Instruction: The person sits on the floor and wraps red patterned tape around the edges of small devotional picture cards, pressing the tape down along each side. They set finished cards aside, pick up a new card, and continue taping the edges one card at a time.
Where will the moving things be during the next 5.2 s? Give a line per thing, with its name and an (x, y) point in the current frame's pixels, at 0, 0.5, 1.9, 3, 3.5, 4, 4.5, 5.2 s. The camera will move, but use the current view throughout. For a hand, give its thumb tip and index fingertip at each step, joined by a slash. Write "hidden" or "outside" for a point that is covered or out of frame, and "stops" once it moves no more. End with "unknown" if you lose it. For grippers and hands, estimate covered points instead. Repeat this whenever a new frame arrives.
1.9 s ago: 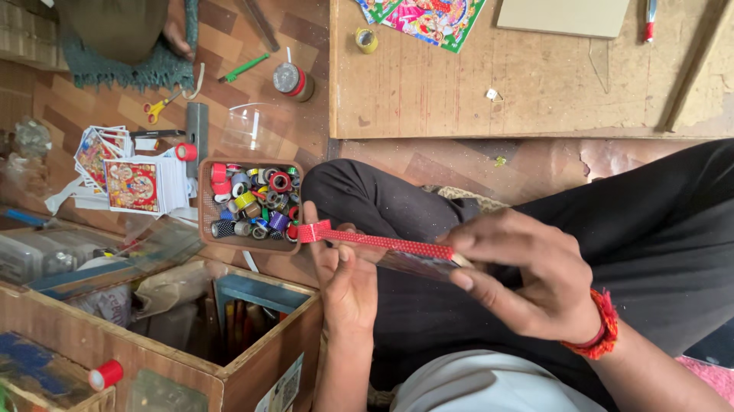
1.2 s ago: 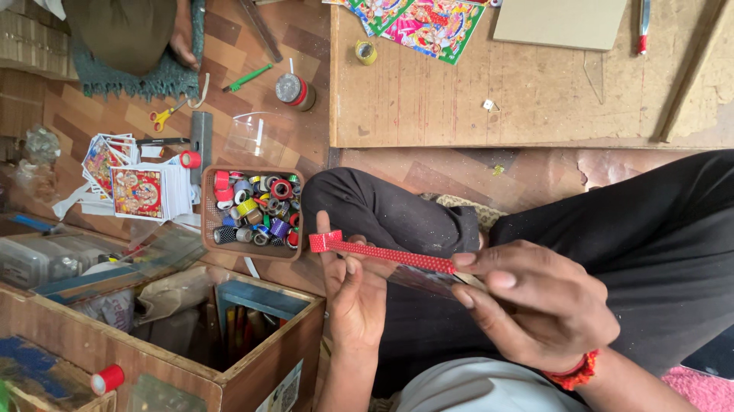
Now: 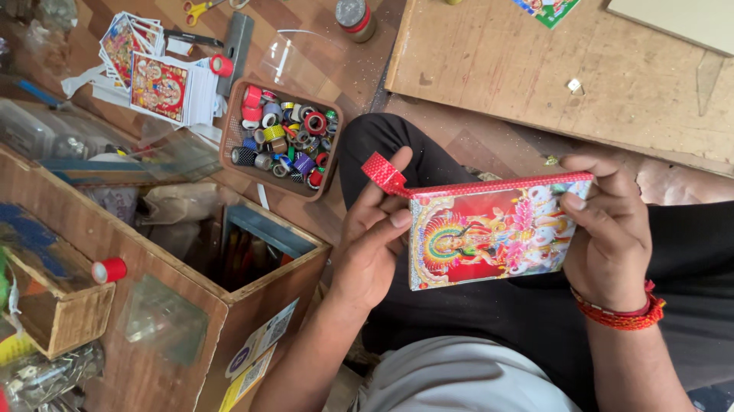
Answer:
devotional picture card with board backing: (493, 235) (496, 237) (511, 216) (524, 241) (516, 245) (509, 250) (518, 243) (526, 247)
red dotted tape roll: (383, 173) (382, 170) (406, 124) (412, 121) (402, 127) (397, 133) (387, 151) (392, 176)
left hand: (408, 218)/(403, 152) (411, 214)/(405, 154) (449, 148)/(417, 88) (458, 187)/(432, 91) (457, 194)/(417, 101) (453, 198)/(413, 104) (440, 193)/(394, 114) (463, 195)/(404, 133)
right hand: (568, 201)/(573, 169) (564, 207)/(582, 192) (516, 225)/(536, 199) (547, 245)/(559, 208) (530, 253)/(542, 214) (507, 262)/(521, 216) (509, 255)/(530, 218) (521, 258)/(544, 232)

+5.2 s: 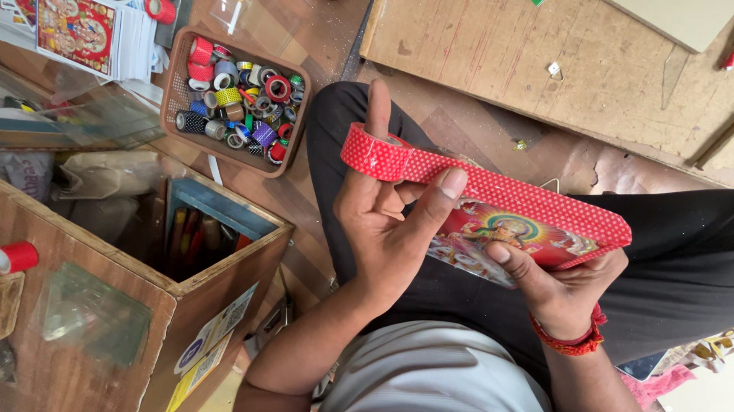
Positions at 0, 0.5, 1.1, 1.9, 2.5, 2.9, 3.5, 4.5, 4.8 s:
devotional picture card with board backing: (510, 235) (505, 232) (466, 245) (467, 245) (502, 195) (536, 205) (527, 205) (537, 214) (542, 216)
red dotted tape roll: (375, 153) (386, 148) (408, 155) (418, 151) (415, 108) (475, 110) (472, 116) (460, 141) (467, 139)
plain beige board: (672, 14) (672, 14) (672, 14) (672, 14) (672, 14) (672, 14) (672, 14) outside (659, 9)
left hand: (454, 179)/(390, 103) (457, 174)/(412, 106) (455, 181)/(421, 125) (461, 176)/(428, 119) (484, 144)/(422, 62) (538, 147)/(483, 74) (530, 142)/(480, 77) (523, 178)/(461, 103) (526, 178)/(471, 105)
right hand: (498, 243)/(522, 218) (490, 238)/(512, 213) (534, 228)/(522, 228) (464, 192)/(457, 153) (501, 212)/(505, 192) (525, 211)/(537, 195) (548, 216)/(543, 167) (643, 72)/(681, 53) (635, 106)/(671, 71)

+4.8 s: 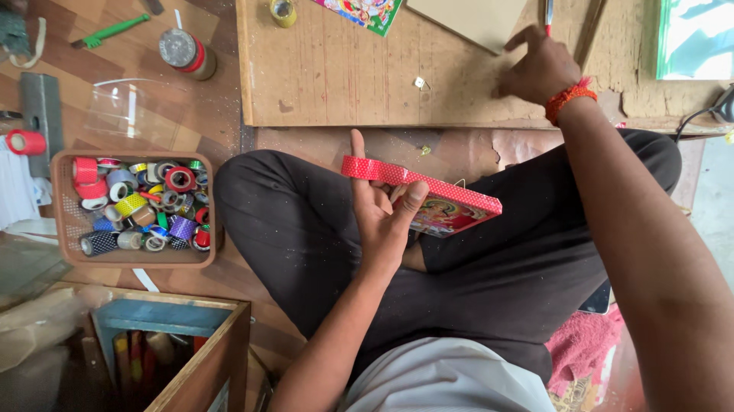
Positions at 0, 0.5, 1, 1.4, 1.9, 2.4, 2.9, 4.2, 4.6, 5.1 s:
devotional picture card with board backing: (450, 212) (449, 213) (450, 215) (443, 214) (444, 213) (446, 213) (443, 215) (437, 219) (440, 218) (426, 218)
red dotted tape roll: (361, 168) (360, 170) (359, 172) (359, 172) (359, 171) (358, 174) (357, 174) (350, 179) (353, 180) (358, 184)
clear glass shard: hidden hidden (506, 147) (489, 156) (494, 178) (533, 177) (524, 189) (468, 86) stops
plain beige board: (473, 11) (474, 16) (472, 29) stops
left hand: (422, 185)/(355, 136) (422, 187)/(356, 136) (424, 189)/(356, 138) (423, 191)/(354, 139) (424, 188)/(355, 134) (423, 193)/(354, 139) (422, 193)/(354, 139) (416, 196)/(348, 144) (416, 198)/(349, 144) (413, 206)/(350, 150)
right hand: (496, 86)/(509, 51) (497, 95)/(491, 68) (486, 175)/(503, 150) (473, 181)/(492, 159) (469, 183)/(496, 171) (503, 191)/(542, 178) (492, 198)/(525, 189) (458, 224)/(460, 204) (458, 222)/(486, 199) (439, 218)/(439, 200)

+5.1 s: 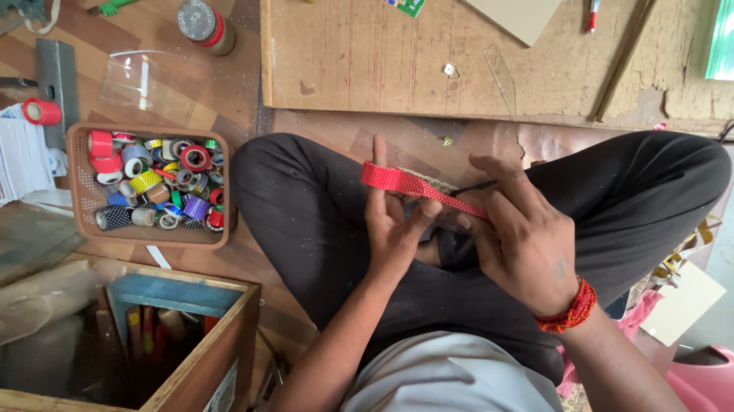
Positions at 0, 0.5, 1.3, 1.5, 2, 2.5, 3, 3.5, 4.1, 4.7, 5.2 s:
devotional picture card with board backing: (450, 216) (439, 215) (467, 219) (436, 220) (400, 243) (415, 250) (414, 247) (448, 199) (429, 184) (440, 190) (454, 189)
red dotted tape roll: (381, 176) (376, 182) (378, 206) (370, 252) (412, 361) (362, 348) (356, 332) (435, 146) (324, 115) (338, 123) (368, 120)
left hand: (438, 203)/(374, 140) (433, 207)/(368, 147) (447, 228)/(367, 168) (449, 251)/(403, 223) (437, 383)/(439, 292) (450, 322)/(419, 294) (441, 329)/(417, 285) (465, 193)/(444, 118) (378, 127)/(327, 77) (393, 135)/(338, 84) (419, 133)/(369, 81)
right hand: (464, 217)/(466, 199) (450, 223)/(429, 192) (487, 218)/(506, 213) (485, 233)/(498, 220) (474, 274)/(488, 264) (490, 276)/(517, 287) (486, 279)/(513, 263) (456, 208)/(458, 189) (466, 194)/(464, 172) (472, 198)/(472, 181) (510, 169)/(498, 160)

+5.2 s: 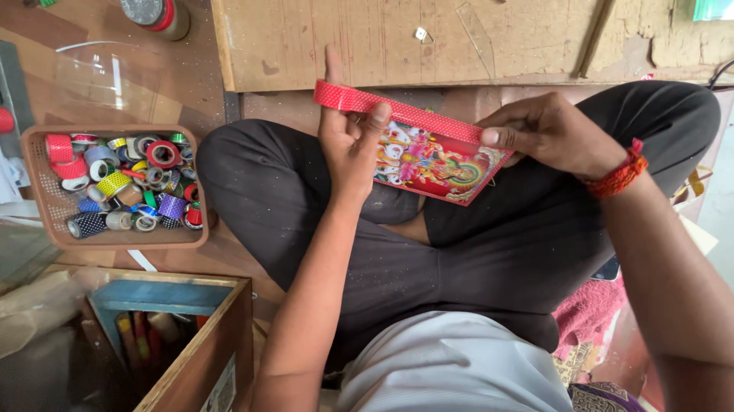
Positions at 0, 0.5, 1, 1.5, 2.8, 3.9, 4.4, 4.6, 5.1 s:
devotional picture card with board backing: (434, 162) (434, 161) (437, 163) (432, 177) (435, 179) (433, 179) (435, 156) stops
red dotted tape roll: (334, 96) (334, 95) (336, 99) (319, 135) (329, 151) (385, 119) (341, 61) (348, 67) (367, 39)
left hand: (389, 105)/(331, 53) (382, 104)/(329, 58) (331, 106)/(331, 61) (385, 129)/(306, 96) (388, 170)/(320, 119) (427, 172)/(395, 72) (371, 77)/(341, 23) (396, 81)/(382, 67) (409, 58)/(397, 73)
right hand: (490, 136)/(479, 127) (472, 147)/(442, 97) (402, 126)/(412, 120) (400, 138)/(417, 135) (385, 179)/(381, 148) (452, 199)/(466, 188) (459, 168)/(461, 152) (464, 166)/(467, 148) (468, 139)/(467, 106)

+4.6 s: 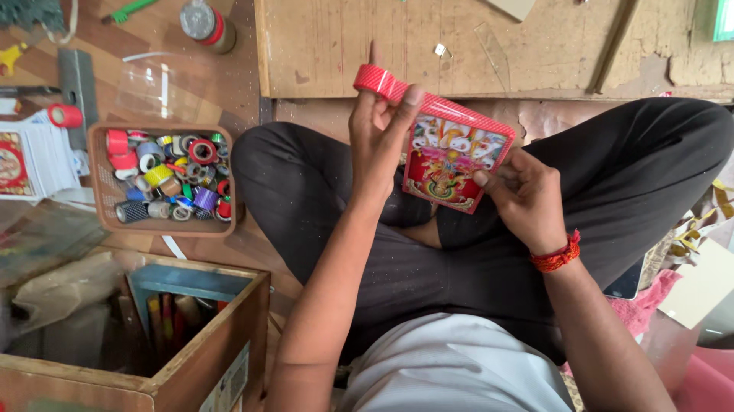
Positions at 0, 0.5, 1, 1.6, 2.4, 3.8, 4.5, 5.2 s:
devotional picture card with board backing: (453, 162) (449, 162) (448, 163) (458, 158) (459, 161) (464, 158) (442, 174) (467, 178)
red dotted tape roll: (374, 80) (392, 55) (394, 58) (385, 70) (379, 94) (385, 92) (376, 115) (375, 125)
left hand: (416, 93)/(405, 81) (428, 72)/(418, 87) (426, 70)/(418, 90) (421, 85)/(412, 71) (424, 106)/(383, 63) (408, 102)/(384, 61) (423, 119)/(372, 82) (436, 129)/(369, 90)
right hand: (478, 175)/(482, 158) (481, 147)/(480, 116) (476, 127)/(477, 123) (500, 155)/(535, 90) (502, 152)/(531, 140) (426, 109)/(438, 88) (450, 159)/(434, 119) (525, 89)/(546, 53)

